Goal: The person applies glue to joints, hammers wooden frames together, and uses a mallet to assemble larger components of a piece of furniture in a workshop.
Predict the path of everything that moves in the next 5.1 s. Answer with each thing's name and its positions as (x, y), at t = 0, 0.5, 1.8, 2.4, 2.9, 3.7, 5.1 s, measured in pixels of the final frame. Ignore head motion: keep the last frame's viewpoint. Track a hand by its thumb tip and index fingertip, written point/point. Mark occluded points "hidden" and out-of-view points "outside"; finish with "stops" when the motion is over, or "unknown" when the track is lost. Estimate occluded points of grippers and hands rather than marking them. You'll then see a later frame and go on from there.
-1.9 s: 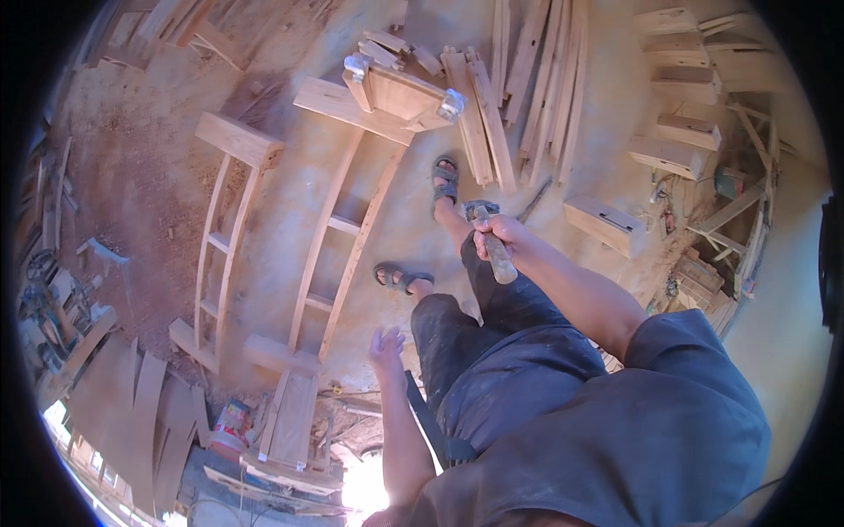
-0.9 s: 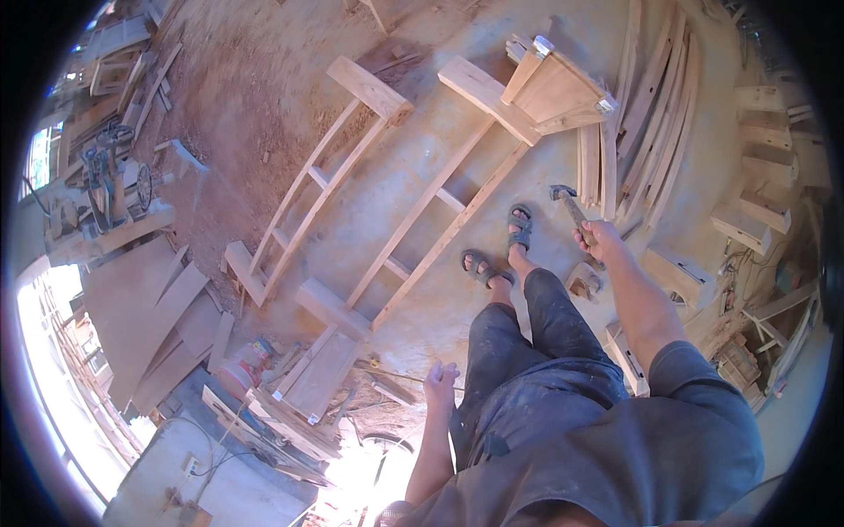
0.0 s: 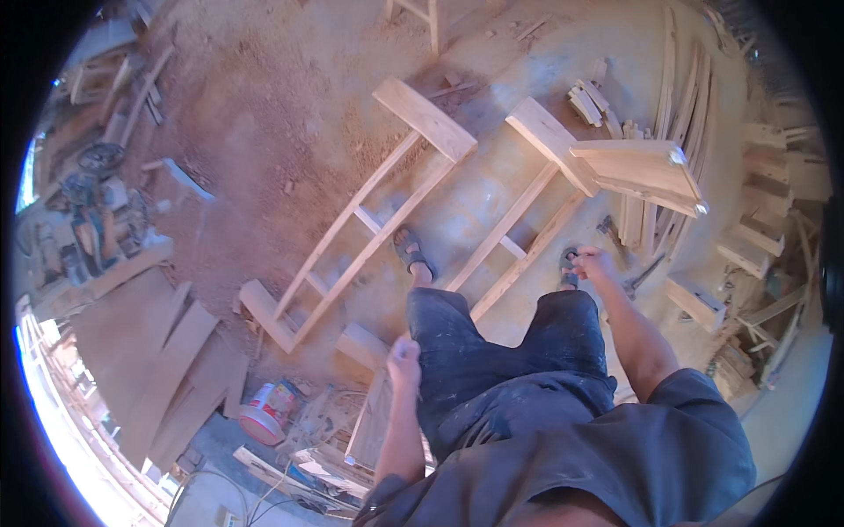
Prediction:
curved wooden frame with end blocks: (363, 221) (363, 221) (376, 219) (503, 292) (528, 274) (546, 244) (552, 214)
low wooden stool with gray top: (559, 385) (559, 385) (559, 385) (559, 385) (559, 385) (559, 394) (576, 374)
left hand: (412, 346)/(408, 341) (349, 332)/(344, 331) (300, 295)/(303, 290) (371, 328)/(376, 324) (419, 290)/(420, 281) (540, 249)/(543, 227) (566, 237)/(579, 209)
right hand: (577, 257)/(574, 254) (430, 223)/(430, 224) (386, 188)/(391, 190) (542, 284)/(541, 285) (580, 275)/(570, 279) (594, 363)/(592, 366) (611, 320)/(609, 317)

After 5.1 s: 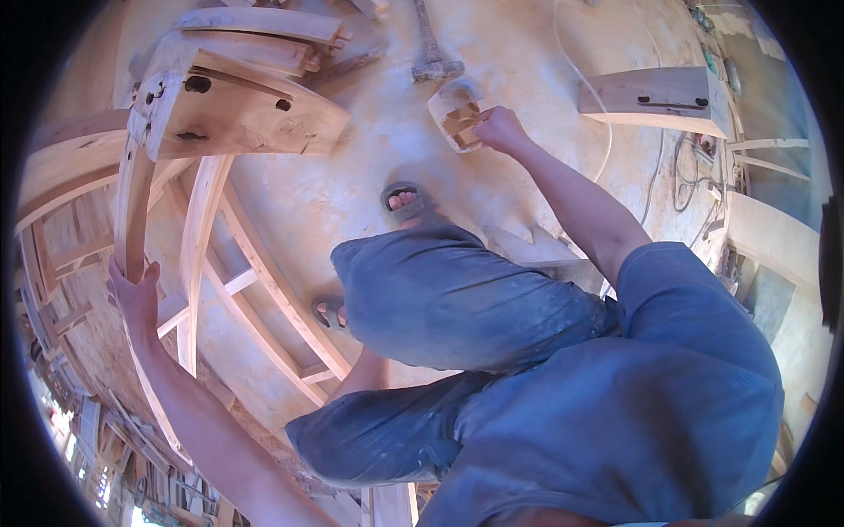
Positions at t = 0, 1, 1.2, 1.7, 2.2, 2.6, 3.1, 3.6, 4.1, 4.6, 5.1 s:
curved wooden frame with end blocks: (169, 244) (178, 240) (180, 237) (186, 238) (186, 235) (185, 233) (181, 232) (183, 230) (192, 238) (200, 246) (223, 240)
flat wooden glue stick: (466, 124) (277, 92) (268, 96) (283, 107) (275, 83) (267, 83) (348, 112) (333, 130) (335, 98) (359, 4) (388, 48)
right hand: (476, 128)/(477, 126) (341, 93)/(325, 89) (324, 106)/(299, 110) (354, 132)/(324, 135) (337, 106)/(317, 80) (321, 107)/(300, 82) (385, 134)/(371, 115) (367, 150)/(351, 134) (367, 112)/(354, 91) (370, 50)/(360, 18) (146, 259)/(138, 251)

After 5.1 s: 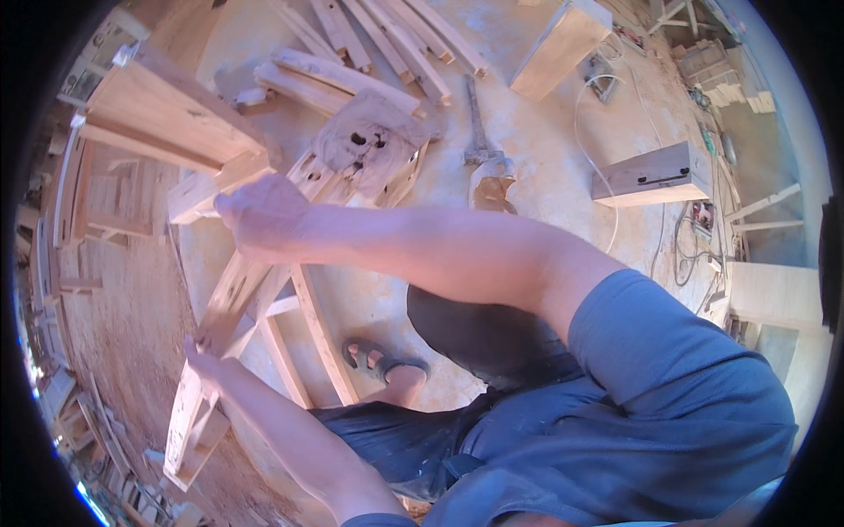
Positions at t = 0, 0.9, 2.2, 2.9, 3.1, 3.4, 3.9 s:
curved wooden frame with end blocks: (257, 274) (322, 195) (249, 183) stops
flat wooden glue stick: (469, 129) (487, 192) (499, 212) (483, 185) (393, 180) (202, 403) (211, 443)
left hand: (177, 341)/(190, 340) (244, 242)/(250, 233) (292, 255)/(302, 251) (344, 445)/(325, 420) (358, 460)/(318, 443) (291, 512)/(277, 514) (269, 511)/(254, 521)
right hand: (247, 227)/(238, 219) (419, 83)/(417, 63) (511, 223)/(503, 213) (526, 201)/(510, 201) (470, 271)/(440, 255) (265, 456)/(258, 446) (227, 456)/(233, 463)

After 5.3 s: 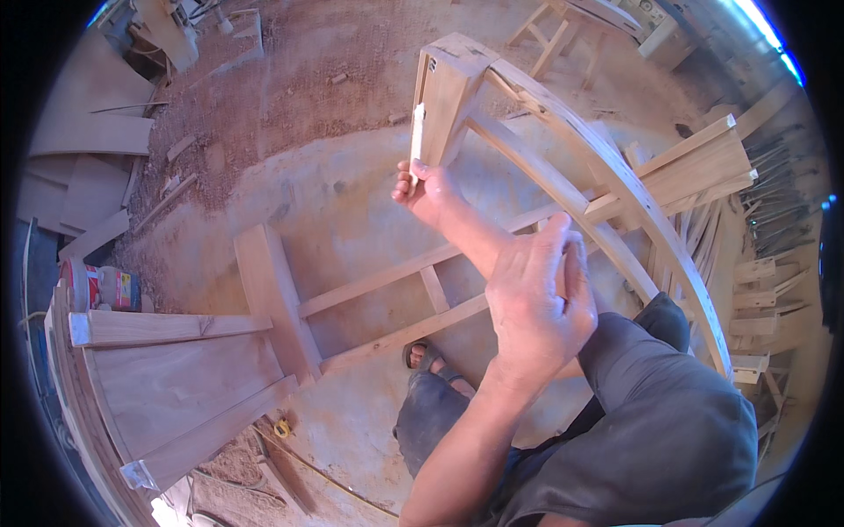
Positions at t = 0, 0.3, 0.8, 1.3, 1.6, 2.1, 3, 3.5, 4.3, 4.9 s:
flat wooden glue stick: (417, 142) (424, 142) (412, 128) (418, 130) (421, 127) (421, 146) (437, 141) (713, 169) (663, 414) (660, 445)
left hand: (570, 248)/(562, 218) (571, 268)/(574, 240) (550, 260)/(548, 232) (550, 257)/(547, 226) (545, 257)/(542, 228) (548, 249)/(543, 222) (545, 254)/(542, 231) (542, 212)/(519, 187) (578, 351)/(550, 312) (568, 372)/(555, 351)
right hand: (412, 160)/(406, 165) (415, 161)/(410, 164) (384, 146)/(384, 151) (394, 150)/(391, 155) (394, 144)/(391, 148) (413, 184)/(412, 183) (420, 168)/(418, 175) (618, 179)/(614, 187) (626, 414)/(620, 416) (640, 388)/(642, 383)

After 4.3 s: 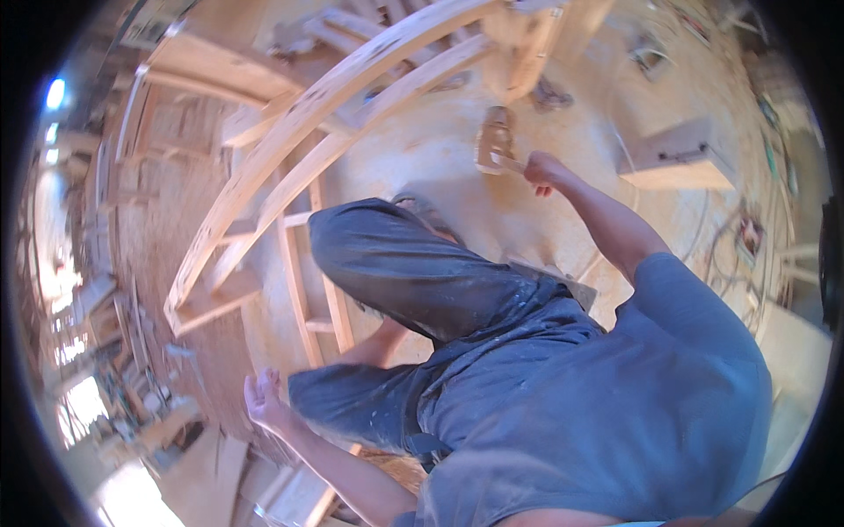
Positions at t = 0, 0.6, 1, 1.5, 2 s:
curved wooden frame with end blocks: (336, 119) (336, 119) (336, 119) (336, 119) (380, 213)
flat wooden glue stick: (509, 163) (568, 183) (568, 183) (568, 183) hidden
cut plastic glue container: (496, 141) (502, 142) (563, 175) (569, 183) hidden
left hand: (265, 379)/(251, 377) (293, 371)/(283, 368) (279, 348)/(266, 342) (249, 297)/(242, 292) (228, 224)/(225, 230)
right hand: (531, 173)/(533, 178) (513, 131)/(510, 123) (572, 159)/(568, 146) (502, 64)/(490, 49) (385, 54)/(402, 53)

